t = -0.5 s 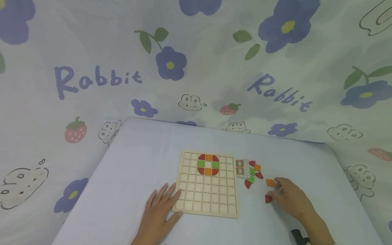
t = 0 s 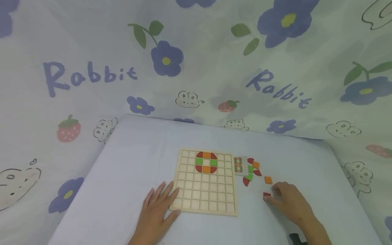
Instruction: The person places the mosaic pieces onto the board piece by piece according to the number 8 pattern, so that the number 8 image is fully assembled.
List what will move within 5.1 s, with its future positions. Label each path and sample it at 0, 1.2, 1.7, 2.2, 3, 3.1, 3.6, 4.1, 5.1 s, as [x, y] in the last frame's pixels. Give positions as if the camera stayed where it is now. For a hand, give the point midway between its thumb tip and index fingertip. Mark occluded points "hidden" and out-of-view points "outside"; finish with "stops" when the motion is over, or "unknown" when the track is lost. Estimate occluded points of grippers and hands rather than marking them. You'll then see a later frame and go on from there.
orange square mosaic piece: [268, 180] [267, 180] [266, 182] [266, 183] [255, 181] [252, 183] [234, 180] [217, 176] [205, 177]
right hand: [263, 196] [264, 185] [263, 188] [263, 187] [252, 186] [248, 186] [231, 183] [212, 179] [201, 181]

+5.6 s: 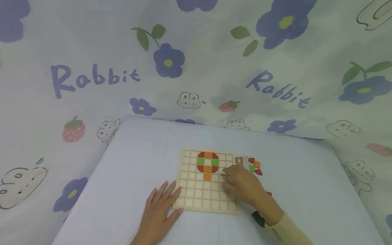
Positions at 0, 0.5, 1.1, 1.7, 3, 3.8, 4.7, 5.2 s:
right hand: [217, 180] [249, 187] [265, 199] [263, 198] [260, 196] [260, 197] [259, 198] [259, 201]

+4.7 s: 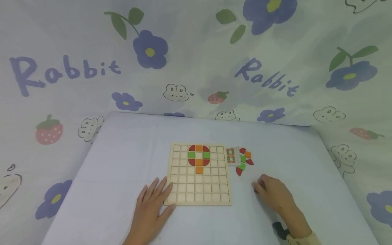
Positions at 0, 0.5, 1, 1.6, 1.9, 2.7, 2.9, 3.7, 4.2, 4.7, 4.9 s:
red quarter-circle mosaic piece: [255, 184] [258, 189] [254, 187] [256, 186] [256, 185] [254, 185] [254, 185] [255, 183] [252, 182] [239, 178] [233, 176]
right hand: [250, 188] [250, 191] [247, 191] [250, 189] [249, 189] [249, 187] [249, 188] [252, 184] [249, 183] [236, 179] [229, 178]

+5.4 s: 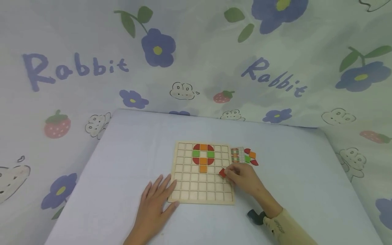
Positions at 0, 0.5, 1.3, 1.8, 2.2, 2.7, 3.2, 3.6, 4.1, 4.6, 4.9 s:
red quarter-circle mosaic piece: [223, 174] [215, 173] [213, 169] stops
right hand: [219, 174] [211, 173] [209, 170] [204, 171] [204, 171] [205, 170] [209, 172] [215, 174] [231, 176] [242, 177] [243, 177]

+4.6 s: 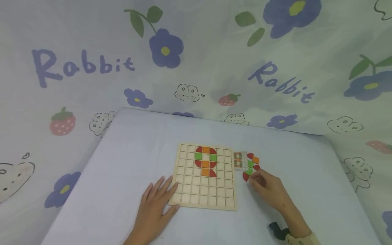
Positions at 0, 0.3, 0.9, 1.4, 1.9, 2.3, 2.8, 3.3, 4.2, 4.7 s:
red quarter-circle mosaic piece: [246, 177] [246, 177] [246, 177] [246, 177] [242, 176] [243, 176] [242, 176] [241, 176] [230, 173] [218, 173]
right hand: [245, 182] [246, 182] [247, 181] [241, 177] [239, 178] [240, 178] [240, 177] [240, 178] [229, 173] [216, 173]

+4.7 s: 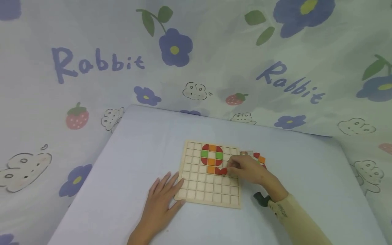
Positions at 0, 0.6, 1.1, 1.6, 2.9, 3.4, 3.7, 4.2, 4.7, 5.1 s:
red quarter-circle mosaic piece: [224, 171] [210, 172] [205, 170] stops
right hand: [222, 171] [207, 172] [202, 169] [200, 168] [203, 170] [217, 174] [228, 176] [246, 175] [253, 175] [253, 174]

